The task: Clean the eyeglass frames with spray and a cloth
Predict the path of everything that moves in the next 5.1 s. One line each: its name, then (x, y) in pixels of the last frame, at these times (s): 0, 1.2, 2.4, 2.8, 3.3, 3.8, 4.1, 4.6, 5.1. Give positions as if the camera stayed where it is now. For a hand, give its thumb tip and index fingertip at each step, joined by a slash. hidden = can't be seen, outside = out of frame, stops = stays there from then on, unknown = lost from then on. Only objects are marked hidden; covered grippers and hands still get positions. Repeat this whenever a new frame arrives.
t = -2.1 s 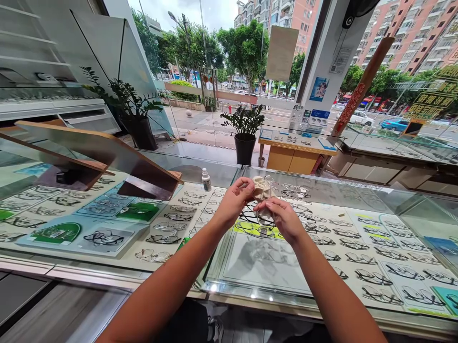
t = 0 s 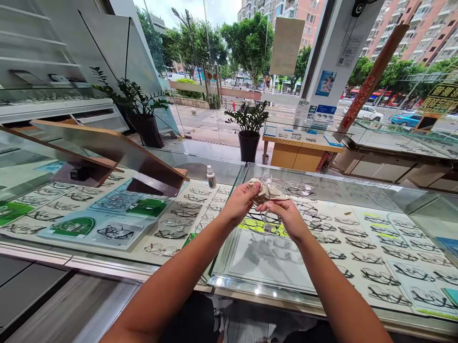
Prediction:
clear round eyeglasses: (268, 195) (265, 196) (266, 194) (269, 192) (271, 191) (276, 188) (288, 182) (289, 185) (285, 186)
beige cleaning cloth: (266, 192) (265, 194) (264, 195) (266, 190) (269, 189) (271, 186) (269, 189) (275, 207) (276, 210)
left hand: (263, 183)/(265, 192) (269, 189)/(266, 197) (272, 197)/(263, 194) (269, 190)/(266, 190) (262, 179)/(269, 190) (265, 185)/(272, 180) (265, 184)/(268, 181) (276, 198)/(285, 198) (279, 195)/(284, 201)
right hand: (266, 203)/(260, 211) (265, 207)/(261, 215) (265, 206)/(263, 215) (269, 202)/(265, 210) (271, 199)/(269, 206) (277, 194)/(274, 202) (293, 188)/(287, 195) (291, 188)/(283, 192) (284, 192)/(276, 192)

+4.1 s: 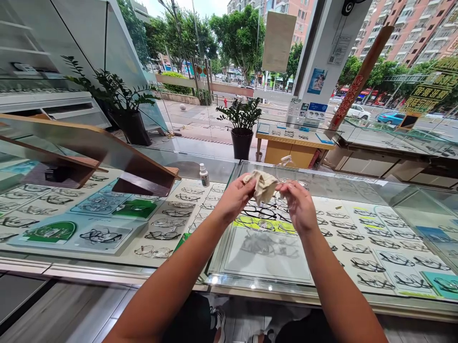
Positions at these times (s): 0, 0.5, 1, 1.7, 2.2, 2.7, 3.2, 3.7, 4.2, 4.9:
clear round eyeglasses: (281, 178) (283, 181) (278, 183) (276, 184) (277, 184) (275, 185) (273, 185) (272, 186) (270, 185) (287, 181)
beige cleaning cloth: (263, 186) (271, 203) (270, 205) (271, 206) (272, 207) (265, 204) (263, 205) (264, 206) (265, 205) (253, 189)
left hand: (259, 180)/(261, 177) (271, 194)/(279, 194) (273, 191)/(278, 197) (280, 206)/(276, 197) (277, 197)/(275, 203) (274, 196)/(273, 197) (272, 195)/(273, 195) (273, 196)/(273, 195) (275, 201)/(273, 195) (240, 169)/(245, 178)
right hand: (287, 184)/(281, 191) (284, 184)/(276, 189) (277, 188)/(269, 189) (276, 189)/(275, 192) (278, 192)/(279, 194) (274, 191)/(274, 193) (272, 191)/(272, 193) (270, 192)/(270, 193) (272, 190)/(271, 192) (291, 183)/(290, 185)

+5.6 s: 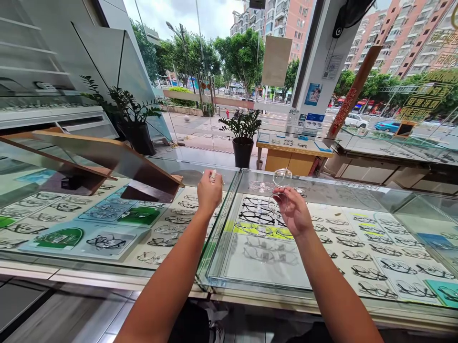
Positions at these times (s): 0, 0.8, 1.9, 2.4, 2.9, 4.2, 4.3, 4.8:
clear round eyeglasses: (281, 187) (273, 196) (280, 141) stops
beige cleaning cloth: (229, 189) (202, 185) stops
left hand: (218, 175)/(218, 179) (266, 207)/(262, 186) (268, 157)/(249, 126) (271, 156)/(251, 124) (275, 158)/(251, 126) (273, 154)/(255, 130) (273, 154)/(255, 129) (272, 154)/(252, 126)
right hand: (284, 190)/(283, 191) (275, 200)/(274, 206) (289, 158)/(307, 139) (291, 156)/(308, 141) (290, 158)/(301, 144) (294, 153)/(311, 139) (295, 153)/(310, 139) (293, 155)/(306, 142)

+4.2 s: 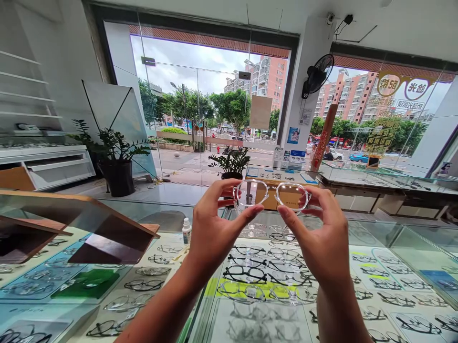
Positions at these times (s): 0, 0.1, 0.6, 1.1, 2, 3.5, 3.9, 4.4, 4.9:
clear round eyeglasses: (272, 194) (271, 194) (269, 195) (269, 197) (270, 194) (287, 192) (274, 196) (272, 197) (260, 189)
left hand: (261, 208)/(243, 183) (261, 207)/(243, 183) (260, 209)/(240, 183) (259, 211)/(238, 181) (260, 204)/(242, 181) (251, 190)/(259, 189) (237, 185)/(254, 177) (242, 197)/(259, 177) (268, 203)/(267, 205)
right hand: (282, 206)/(297, 190) (283, 207)/(296, 190) (281, 209)/(293, 192) (279, 211)/(292, 194) (279, 208)/(294, 191) (294, 195)/(294, 191) (282, 197)/(281, 197) (273, 199)/(272, 200) (269, 200)/(265, 202)

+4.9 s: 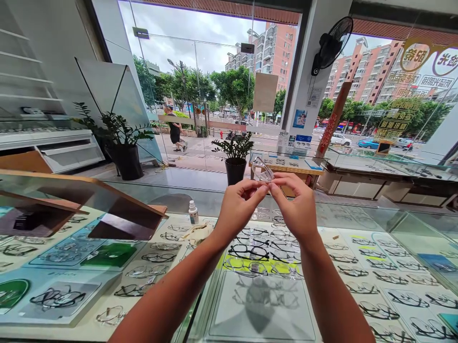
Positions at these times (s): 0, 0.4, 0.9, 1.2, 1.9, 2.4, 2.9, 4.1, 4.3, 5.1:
clear round eyeglasses: (263, 172) (259, 181) (258, 211) (259, 213) stops
clear thin eyeglasses with tag: (258, 213) (258, 213) (255, 213) (255, 213) (254, 213) (255, 211) (259, 179) (262, 179) (264, 182) (269, 181)
left hand: (270, 187)/(269, 190) (267, 185)/(265, 189) (254, 210)/(254, 214) (253, 216)/(254, 220) (255, 215)/(254, 213) (256, 212)/(256, 212) (257, 178)/(257, 181) (258, 185)/(255, 190) (258, 191)/(254, 196) (265, 183)/(260, 185)
right hand: (272, 185)/(268, 187) (265, 191)/(260, 189) (282, 182)/(304, 212) (288, 181)/(309, 214) (296, 183)/(319, 214) (288, 189)/(307, 220) (282, 185)/(292, 186) (297, 181)/(298, 184) (306, 180)/(306, 184) (276, 182)/(276, 185)

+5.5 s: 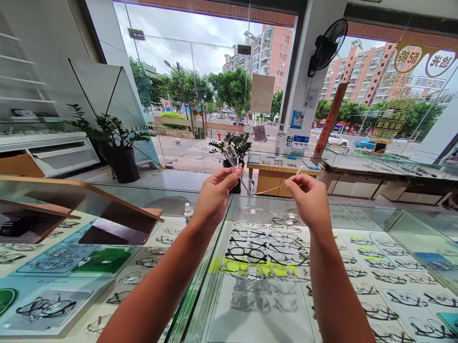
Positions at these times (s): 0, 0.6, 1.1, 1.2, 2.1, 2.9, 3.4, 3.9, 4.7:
small white spray bottle: (188, 213) (188, 213) (188, 213) hidden hidden (209, 184) (233, 184) (238, 184) (216, 178)
clear thin eyeglasses with tag: (240, 171) (257, 180) (262, 187) (264, 186) (277, 179) (262, 190) (256, 190) (265, 179) (271, 177)
left hand: (242, 172)/(238, 173) (260, 188)/(257, 188) (227, 178)/(227, 170) (209, 184)/(201, 174) unknown
right hand: (284, 181)/(286, 187) (253, 198)/(254, 185) (260, 194)/(259, 189) (261, 194)/(261, 190) (274, 185)/(272, 188) (261, 189)/(254, 196) (252, 191)/(244, 198) (269, 178)/(260, 183) (275, 175)/(266, 178)

